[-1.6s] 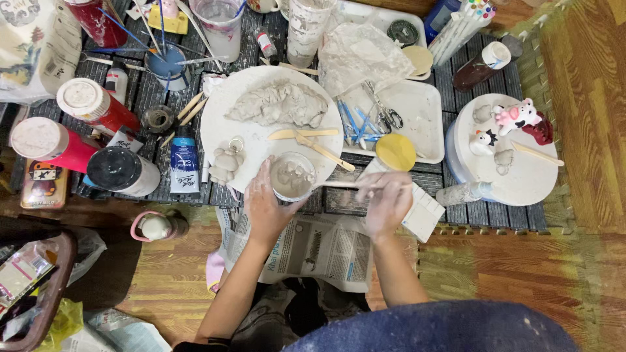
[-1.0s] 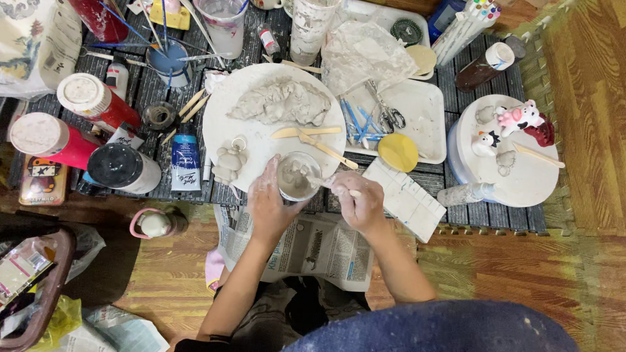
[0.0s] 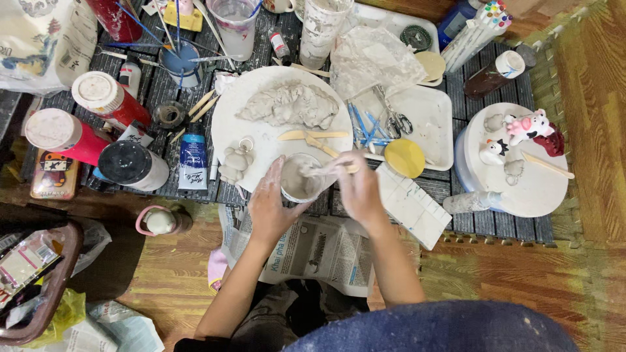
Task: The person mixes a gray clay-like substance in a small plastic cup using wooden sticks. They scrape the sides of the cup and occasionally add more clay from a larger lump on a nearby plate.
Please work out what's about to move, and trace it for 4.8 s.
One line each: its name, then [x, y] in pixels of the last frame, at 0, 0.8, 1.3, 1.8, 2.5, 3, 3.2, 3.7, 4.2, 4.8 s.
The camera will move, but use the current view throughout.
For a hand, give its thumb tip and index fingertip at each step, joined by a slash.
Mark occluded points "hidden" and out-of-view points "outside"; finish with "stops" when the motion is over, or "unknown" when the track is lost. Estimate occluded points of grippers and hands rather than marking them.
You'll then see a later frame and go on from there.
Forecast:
large lump of gray clay: [290, 106] [290, 106] [311, 112] [310, 114] [295, 109] [282, 110] [282, 110] [284, 106] stops
left hand: [312, 200]/[278, 159] [301, 205]/[268, 158] [310, 113]/[301, 91] [309, 108]/[303, 93] [287, 91]/[282, 77] [244, 128]/[240, 120] [240, 125]/[238, 119] [251, 127]/[248, 118] [302, 178]/[314, 164] [296, 176]/[311, 161]
right hand: [341, 165]/[339, 163] [353, 162]/[351, 151] [324, 104]/[323, 92] [318, 89]/[317, 107] [314, 89]/[315, 102] [307, 89]/[312, 86] [308, 89]/[311, 87] stops

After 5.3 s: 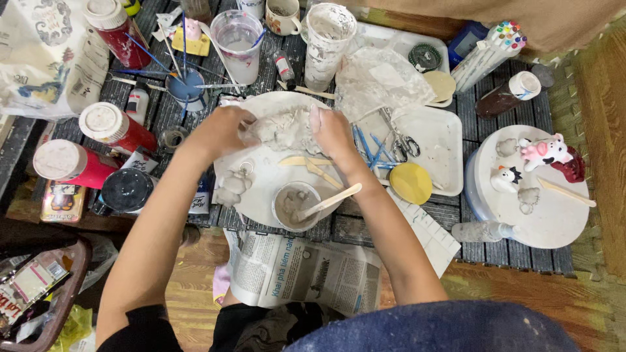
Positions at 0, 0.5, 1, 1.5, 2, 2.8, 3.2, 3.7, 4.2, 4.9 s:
wooden stirring stick: [330, 201] [330, 201] [330, 201] [330, 201] [330, 201] [330, 201] [330, 201] [339, 205] [322, 210] [323, 189]
large lump of gray clay: [284, 130] [284, 130] [283, 126] [283, 126] [283, 129] [296, 128] stops
left hand: [256, 141]/[253, 120] [247, 128]/[251, 120] [275, 180]/[275, 167] [268, 195]/[295, 182] [260, 146]/[256, 118] [254, 154]/[264, 137] [272, 200]/[290, 185] [283, 210]/[291, 192] [306, 239]/[282, 180] [312, 231]/[280, 183]
right hand: [312, 108]/[315, 121] [314, 108]/[317, 121] [314, 109]/[316, 119] [316, 109]/[317, 119] [316, 109]/[316, 117] [330, 103]/[328, 103] [396, 170]/[387, 168] [349, 203]/[344, 198] [329, 203]/[326, 202] [418, 91]/[435, 78]

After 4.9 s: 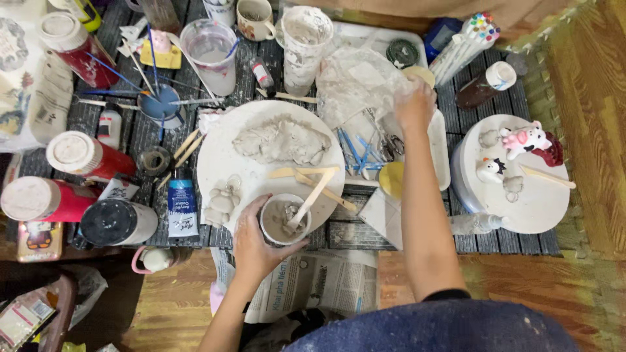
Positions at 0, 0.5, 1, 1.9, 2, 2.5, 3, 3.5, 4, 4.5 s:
clay-smeared clear plastic bag: [362, 85] [363, 84] [394, 71] [335, 108] [333, 110] [325, 125] [321, 139] [366, 101] [407, 70] [373, 83]
left hand: [303, 242]/[266, 198] [305, 244]/[268, 199] [304, 254]/[260, 197] [269, 145]/[269, 120] [267, 150]/[268, 126] [257, 160]/[262, 142] [257, 166]/[266, 153] [248, 169]/[262, 148] [300, 246]/[267, 199] [297, 246]/[271, 196]
right hand: [396, 90]/[411, 76] [404, 79]/[410, 77] [454, 77]/[446, 74] [412, 83]/[399, 83] [411, 88]/[399, 84] [407, 113]/[396, 103] [406, 140]/[401, 128] [451, 92]/[439, 86] [438, 88]/[431, 88] [372, 131]/[370, 125]

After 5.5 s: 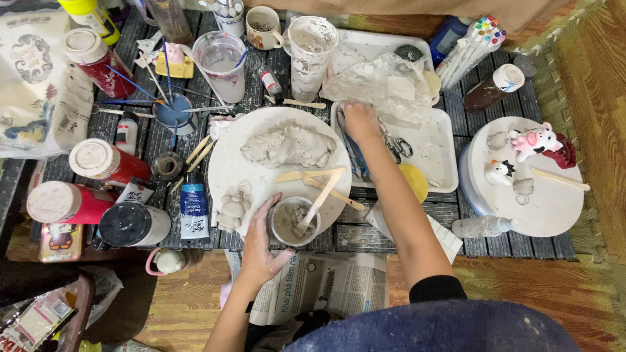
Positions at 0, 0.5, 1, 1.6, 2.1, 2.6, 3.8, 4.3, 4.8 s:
wooden stirring stick: [321, 198] [321, 198] [309, 213] [306, 216] [324, 205] [302, 219] [315, 218] [319, 209] [315, 217]
left hand: [295, 249]/[271, 198] [300, 251]/[272, 199] [311, 244]/[274, 198] stops
right hand: [339, 112]/[344, 108] [348, 113]/[353, 111] [314, 200]/[302, 194] [312, 220]/[310, 218] [324, 204]/[321, 202] [315, 218]/[311, 213] [313, 214]/[312, 214] [325, 215]/[322, 212] [314, 209]/[310, 208]

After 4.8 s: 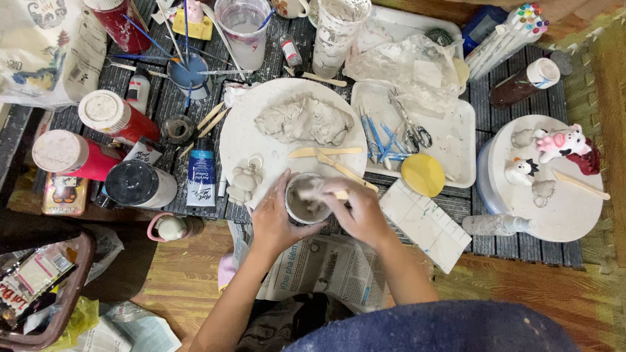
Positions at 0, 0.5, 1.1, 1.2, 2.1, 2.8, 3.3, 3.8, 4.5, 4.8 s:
wooden stirring stick: [327, 195] [331, 199] [331, 187] [326, 188] [293, 205] [283, 214] [286, 206] [290, 206] [292, 204] [289, 199]
wooden spatula stick: [345, 171] [345, 171] [345, 171] [345, 171] [345, 169] [317, 193] [322, 190] [322, 185] [322, 189] [325, 194]
left hand: [323, 223]/[285, 170] [323, 223]/[286, 171] [322, 223]/[285, 171] [322, 224]/[285, 171] [296, 212]/[286, 195] [277, 217]/[278, 214] [269, 217]/[271, 217] [280, 210]/[280, 209] [275, 215]/[277, 214] [279, 216]/[280, 216]
right hand: [328, 186]/[325, 184] [343, 185]/[334, 188] [335, 176]/[330, 177] [332, 179]/[325, 182] [353, 187]/[363, 177] [343, 197]/[334, 200] [354, 188]/[344, 192] [351, 183]/[338, 184] [350, 192]/[340, 196] [354, 203]/[343, 206]

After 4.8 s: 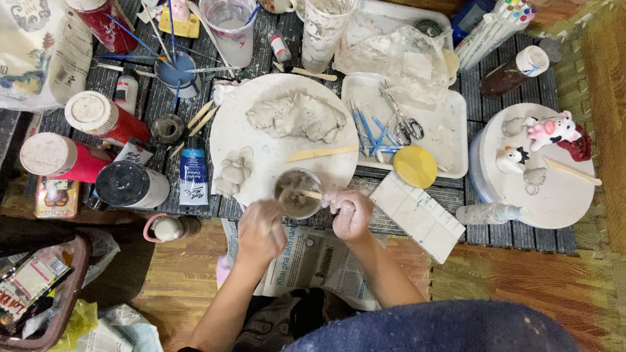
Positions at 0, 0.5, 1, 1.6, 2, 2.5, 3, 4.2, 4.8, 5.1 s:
wooden stirring stick: [283, 198] [291, 208] [277, 208] [270, 202] [269, 198] [270, 208] [261, 196] [264, 212] [283, 201] [271, 208]
wooden spatula stick: [313, 195] [333, 196] [311, 198] [304, 205] [305, 204] [309, 203] [330, 200] [313, 200] [335, 202] [314, 196]
left hand: [273, 215]/[274, 215] [295, 212]/[293, 206] [270, 220]/[270, 218] [271, 200]/[272, 198] [270, 194]/[270, 193] [257, 217]/[258, 218] [252, 187]/[249, 189] [246, 203]/[258, 205] [291, 201]/[290, 199] [261, 204]/[258, 200]
right hand: [347, 200]/[337, 204] [370, 221]/[356, 214] [347, 212]/[336, 208] [344, 213]/[333, 210] [337, 206]/[326, 205] [346, 195]/[332, 198] [375, 205]/[361, 204] [342, 222]/[333, 221] [377, 213]/[363, 207] [342, 199]/[335, 199]

